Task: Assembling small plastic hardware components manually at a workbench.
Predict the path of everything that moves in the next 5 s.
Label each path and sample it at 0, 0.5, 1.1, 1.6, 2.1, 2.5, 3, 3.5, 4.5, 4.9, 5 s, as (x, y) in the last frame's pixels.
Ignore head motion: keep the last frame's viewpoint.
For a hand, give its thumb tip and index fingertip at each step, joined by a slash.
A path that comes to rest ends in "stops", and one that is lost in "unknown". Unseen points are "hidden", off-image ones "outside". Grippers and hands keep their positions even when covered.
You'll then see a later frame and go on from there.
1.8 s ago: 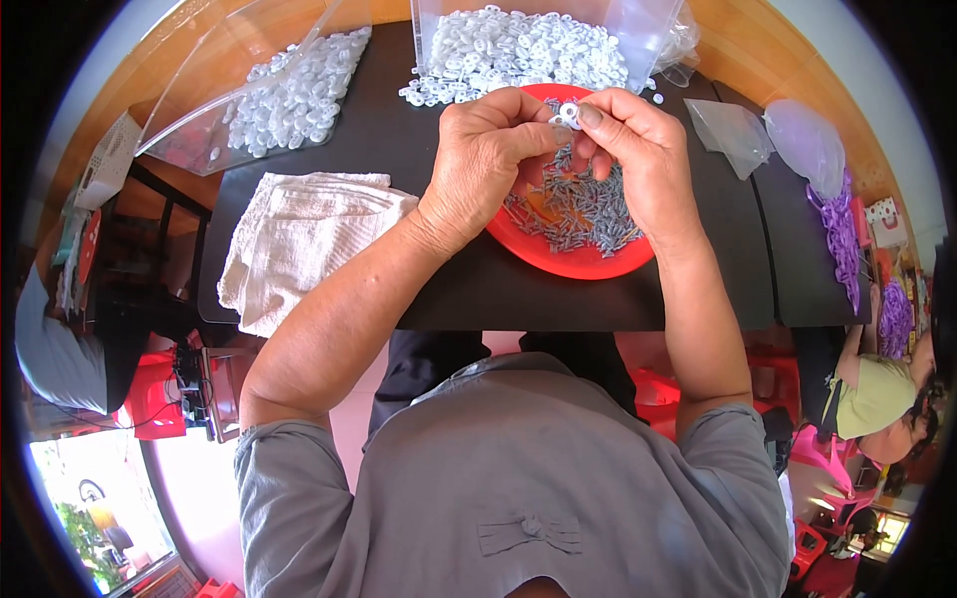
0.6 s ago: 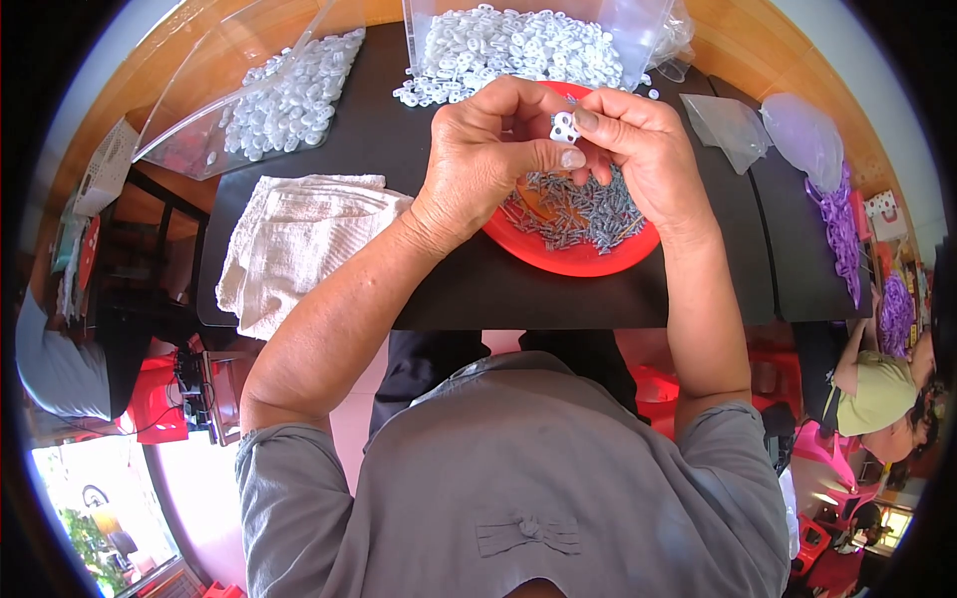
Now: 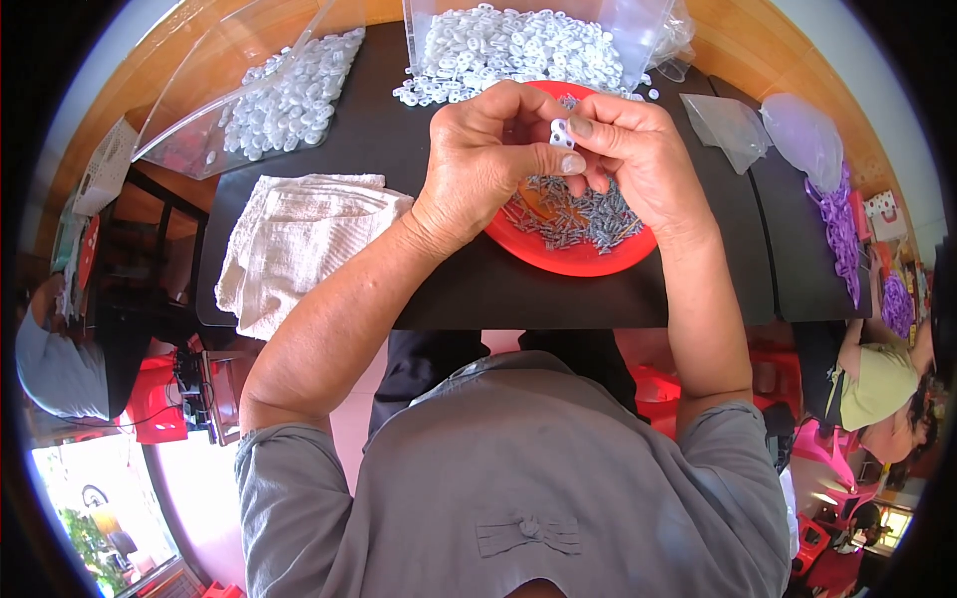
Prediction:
white oval plastic shell: (562, 133) (559, 130) (556, 143) (554, 142) (561, 104) (557, 105) (556, 120) (558, 108) (578, 111) stops
left hand: (579, 161)/(562, 121) (575, 153)/(557, 126) (572, 167)/(560, 138) (573, 170)/(563, 135) (558, 120)/(548, 122) (544, 114)/(542, 126) (536, 123)/(542, 136) (539, 119)/(540, 133) (540, 122)/(542, 136) (548, 119)/(544, 133) (548, 119)/(542, 133)
right hand: (578, 114)/(569, 140) (579, 115)/(564, 134) (574, 129)/(566, 153) (570, 129)/(562, 152) (577, 104)/(566, 120) (573, 108)/(561, 122) (571, 114)/(555, 131) (580, 103)/(567, 122) (584, 104)/(572, 121) stops

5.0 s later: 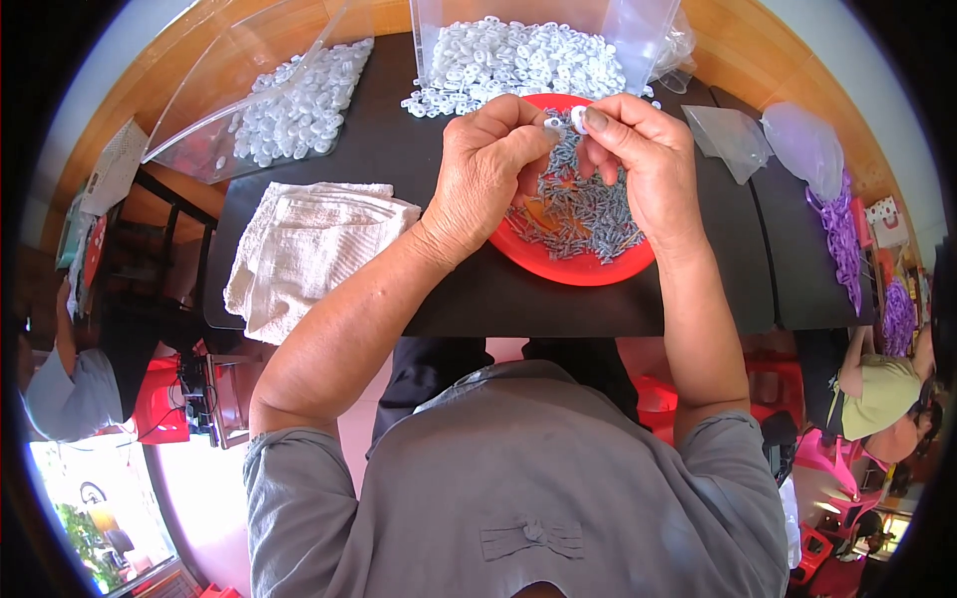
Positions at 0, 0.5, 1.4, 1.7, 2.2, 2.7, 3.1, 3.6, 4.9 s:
white oval plastic shell: (579, 120) (569, 122) (562, 122) (573, 120) (562, 129) (553, 126) (583, 127) (683, 180) (615, 195)
left hand: (551, 132)/(546, 145) (551, 135)/(549, 148) (555, 134)/(553, 147) (557, 128)/(556, 139) (549, 136)/(551, 148) (547, 134)/(545, 147) (556, 134)/(554, 142) (562, 149)/(561, 151) (615, 224)/(610, 185)
right hand: (589, 113)/(580, 130) (580, 121)/(574, 135) (574, 121)/(564, 136) (584, 117)/(579, 133) (570, 124)/(563, 141) (561, 125)/(556, 140) (598, 116)/(591, 126) (687, 174)/(690, 174) (630, 177)/(622, 195)

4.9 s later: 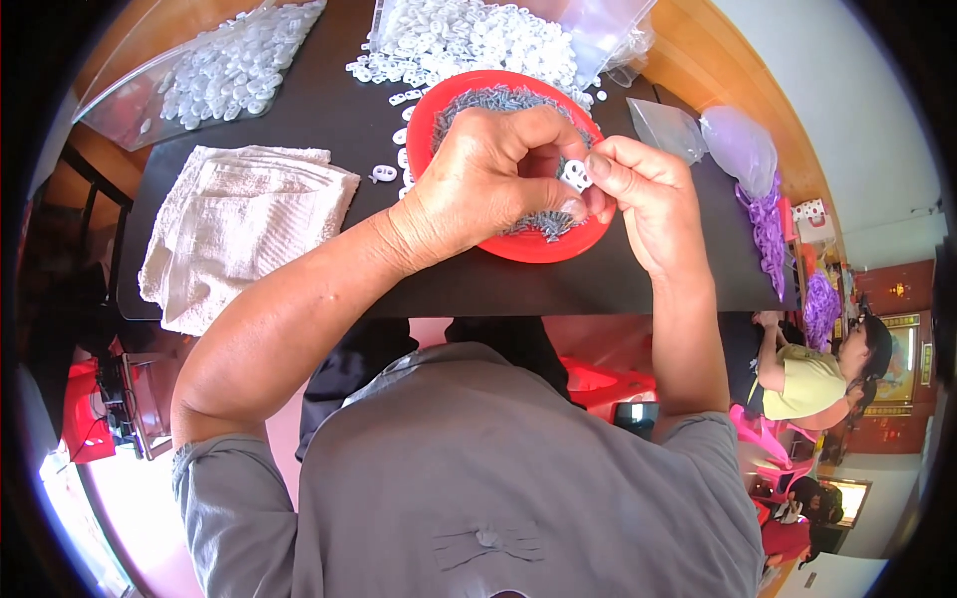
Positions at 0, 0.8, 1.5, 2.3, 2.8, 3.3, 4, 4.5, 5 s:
white oval plastic shell: (576, 175) (649, 174) (639, 176) (642, 168) (562, 162) (552, 156) (546, 152) (518, 99) hidden
left hand: (574, 203)/(573, 164) (556, 204)/(561, 175) (550, 208)/(555, 181) (554, 212)/(556, 188) (554, 184)/(557, 153) (554, 177)/(547, 153) (547, 176)/(543, 143) (501, 122)/(476, 98) outside
right hand: (594, 159)/(581, 175) (650, 171)/(652, 171) (642, 174)/(650, 178) (643, 170)/(647, 177) (573, 159)/(579, 179) (573, 150)/(569, 171) (564, 146)/(558, 165) (618, 481)/(615, 465) (809, 571)/(824, 577)

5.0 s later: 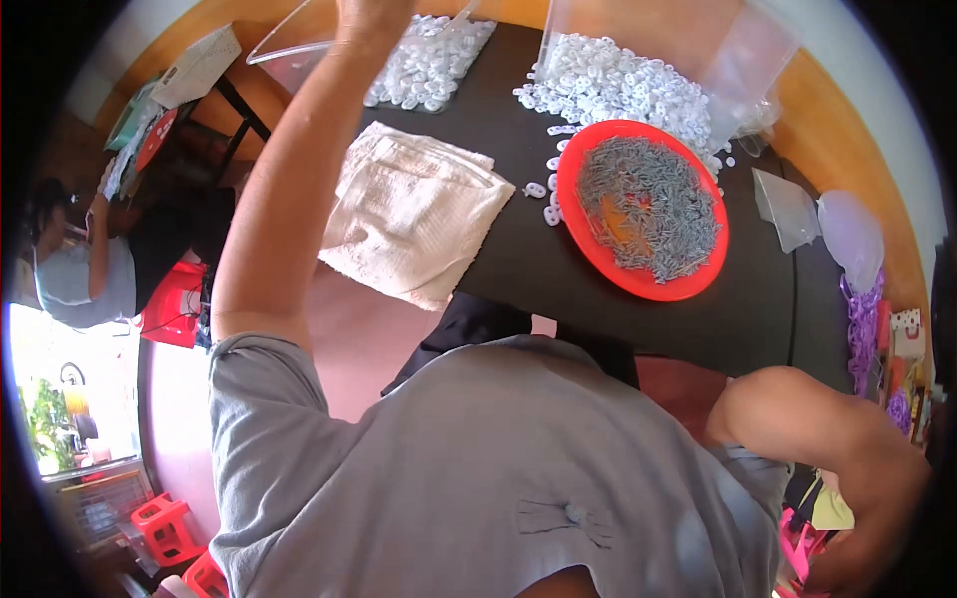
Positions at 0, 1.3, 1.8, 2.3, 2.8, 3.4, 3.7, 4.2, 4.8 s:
small clear plastic insert: hidden hidden (584, 126) (660, 152) (655, 148) (647, 144) stops
small gray metal pin: hidden (645, 177) (665, 161) (664, 145) (658, 142) (647, 138) hidden hidden hidden
left hand: outside (550, 137)/(538, 130) (583, 132)/(582, 123) (657, 159)/(656, 140) (652, 159)/(646, 153) (644, 149)/(643, 154) (639, 148)/(639, 155) stops
right hand: outside (657, 178)/(655, 173) (673, 164)/(668, 161) (670, 143)/(666, 140) (666, 144)/(665, 138) (661, 151)/(661, 144) (669, 150)/(668, 141) (661, 150)/(657, 144) (659, 154)/(659, 154)

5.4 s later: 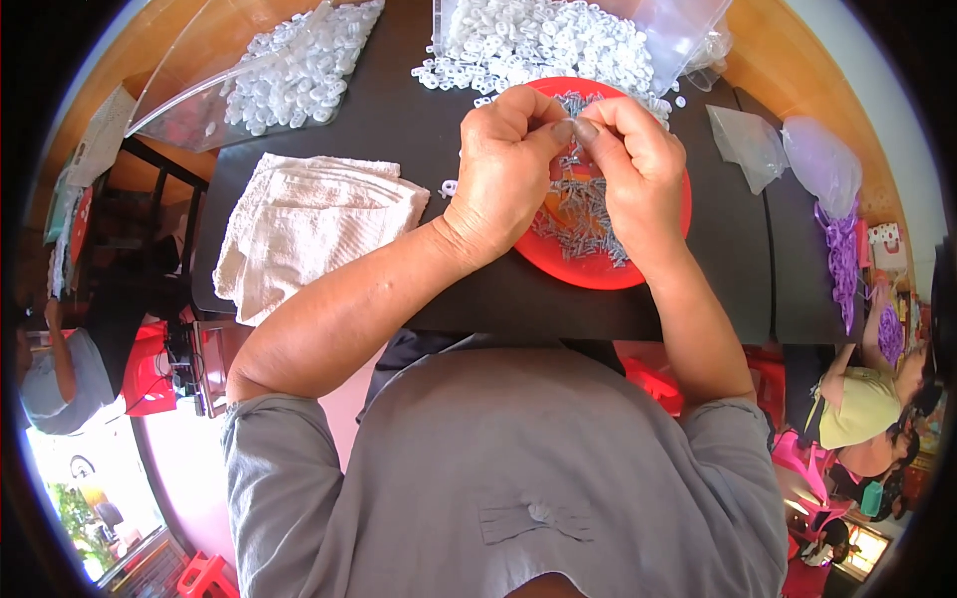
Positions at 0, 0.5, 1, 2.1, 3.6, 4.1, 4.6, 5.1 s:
white oval plastic shell: hidden hidden hidden (583, 44) (601, 100) (593, 106) (589, 109) (583, 110)
left hand: (567, 122)/(567, 127) (568, 117)/(566, 126) (566, 134)/(565, 144) (559, 113)/(558, 125) (551, 92)/(555, 105) (566, 107)/(559, 119) stops
right hand: (585, 125)/(588, 126) (599, 115)/(601, 109) (580, 136)/(582, 142) (584, 58)/(588, 48) (613, 96)/(597, 94) (603, 102)/(591, 97) (598, 104)/(591, 99) (594, 105)/(587, 100)

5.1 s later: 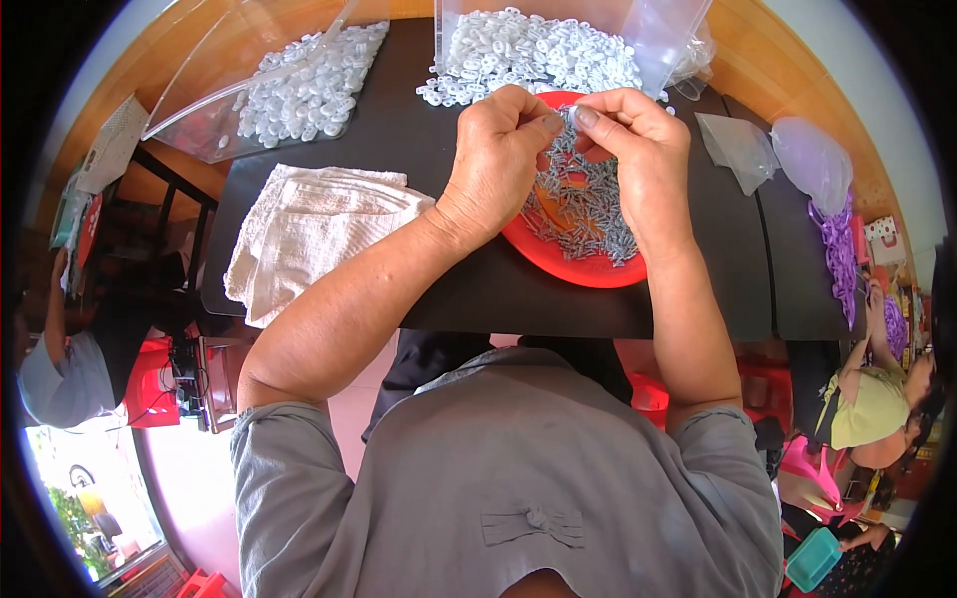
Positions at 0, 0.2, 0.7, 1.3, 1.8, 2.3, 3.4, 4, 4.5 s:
left hand: (559, 119)/(552, 129) (556, 119)/(553, 130) (554, 115)/(554, 128) (594, 142)/(587, 121) (598, 153)/(580, 130) (595, 156)/(575, 131) outside (483, 113)/(477, 103) (481, 113)/(484, 101)
right hand: (584, 111)/(577, 108) (576, 116)/(571, 113) (602, 98)/(587, 106) (601, 115)/(591, 134) (593, 119)/(585, 149) (589, 120)/(578, 149) outside/(560, 576) outside outside

